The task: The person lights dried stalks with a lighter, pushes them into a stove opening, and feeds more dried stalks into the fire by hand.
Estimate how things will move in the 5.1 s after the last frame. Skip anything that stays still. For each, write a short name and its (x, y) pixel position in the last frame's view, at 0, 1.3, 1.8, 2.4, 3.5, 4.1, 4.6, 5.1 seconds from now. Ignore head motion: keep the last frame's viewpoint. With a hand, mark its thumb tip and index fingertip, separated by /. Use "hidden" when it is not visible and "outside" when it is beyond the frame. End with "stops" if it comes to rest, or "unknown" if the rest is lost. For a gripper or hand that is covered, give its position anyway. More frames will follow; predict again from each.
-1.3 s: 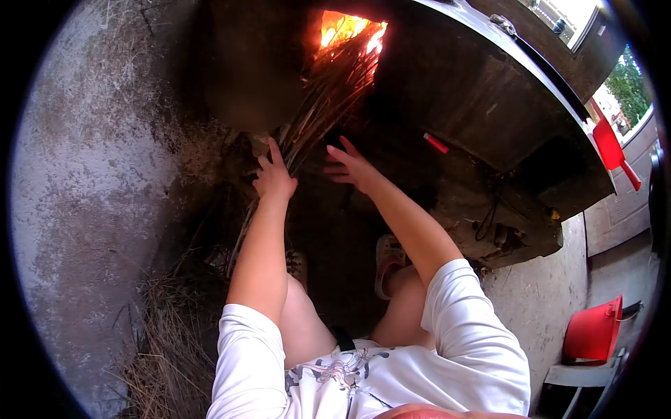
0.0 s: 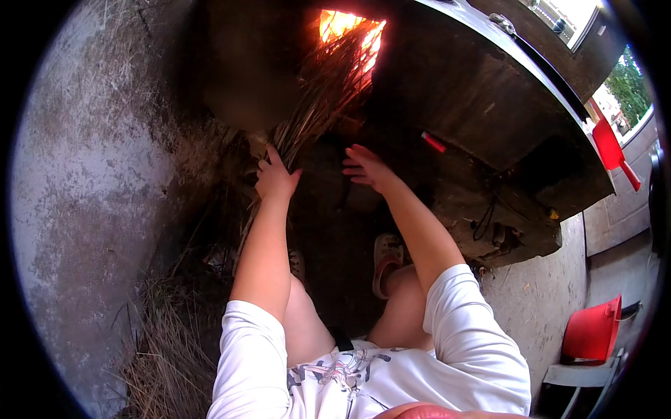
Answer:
bundle of dried stalks: (312, 111) (303, 118) (304, 116) (301, 116) (302, 121) stops
left hand: (298, 172)/(266, 145) (266, 160)/(257, 159) (287, 167)/(257, 150) (282, 177)/(261, 162) (287, 184)/(261, 163) stops
right hand: (347, 150)/(353, 148) (290, 162)/(311, 152) (290, 159)/(308, 152) (301, 173)/(311, 160) (370, 219)/(369, 207) (376, 219)/(374, 207) stops

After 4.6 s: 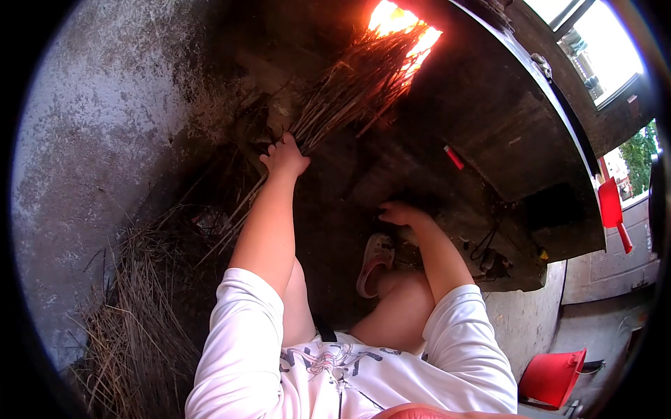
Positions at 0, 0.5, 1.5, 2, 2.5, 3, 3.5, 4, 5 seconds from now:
bundle of dried stalks: (333, 105) (333, 104) (332, 104) (332, 104) (333, 102) (333, 104) (334, 99) (347, 91) (352, 89)
left hand: (305, 163)/(283, 135) (306, 162)/(284, 135) (306, 161)/(285, 135) (301, 157)/(279, 119) (300, 149)/(291, 104) (311, 156)/(294, 114) (294, 145)/(293, 111) (301, 145)/(294, 115) (314, 135)/(306, 102)

